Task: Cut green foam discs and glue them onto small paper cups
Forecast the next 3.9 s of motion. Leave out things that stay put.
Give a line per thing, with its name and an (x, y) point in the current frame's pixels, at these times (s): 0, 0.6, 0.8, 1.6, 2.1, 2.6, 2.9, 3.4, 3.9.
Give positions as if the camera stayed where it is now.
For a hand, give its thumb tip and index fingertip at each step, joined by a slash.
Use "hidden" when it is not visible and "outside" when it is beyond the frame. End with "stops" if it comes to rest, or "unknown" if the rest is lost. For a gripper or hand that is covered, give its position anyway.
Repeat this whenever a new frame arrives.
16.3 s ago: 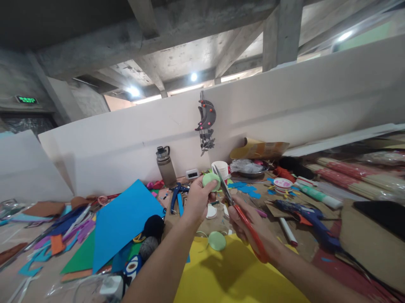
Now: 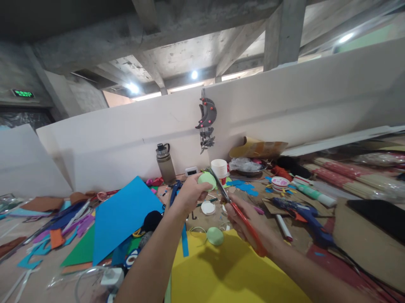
red-handled scissors: hidden (232, 211) (232, 211) (222, 277) (221, 283) stops
light green foam disc: (207, 181) (210, 179) (211, 180) (214, 188) (206, 200) (211, 203) (218, 205) stops
left hand: (216, 185)/(211, 183) (215, 178)/(211, 181) (215, 178)/(210, 180) (214, 185)/(210, 185) (206, 197)/(202, 197) (211, 199)/(206, 201) (217, 202)/(213, 203) (215, 195)/(215, 201) (216, 197)/(221, 197)

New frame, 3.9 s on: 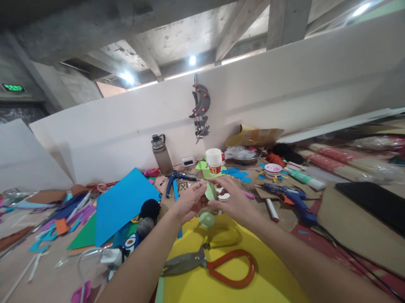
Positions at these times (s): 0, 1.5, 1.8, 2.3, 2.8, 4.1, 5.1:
light green foam disc: (211, 192) (209, 190) (209, 190) (210, 189) (211, 189) (223, 193) (207, 190)
left hand: (206, 184)/(212, 185) (206, 183)/(210, 185) (206, 184)/(210, 185) (208, 189)/(209, 182) (209, 190)/(209, 182) (210, 189)/(208, 193) (204, 187)/(203, 187)
right hand: (210, 200)/(207, 180) (211, 196)/(209, 180) (212, 197)/(210, 179) (215, 197)/(210, 178) (211, 198)/(210, 176) (222, 197)/(219, 186) (214, 189)/(214, 189)

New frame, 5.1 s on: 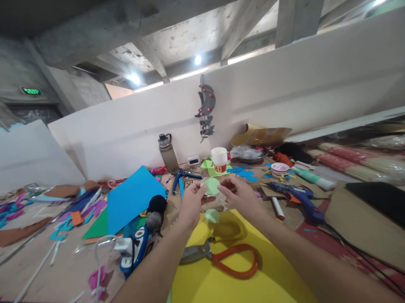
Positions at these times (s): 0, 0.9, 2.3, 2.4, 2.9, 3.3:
left hand: (209, 183)/(209, 184) (221, 190)/(221, 187) (207, 183)/(210, 184) (208, 183)/(209, 184) (210, 184)/(211, 184) (213, 185)/(214, 185)

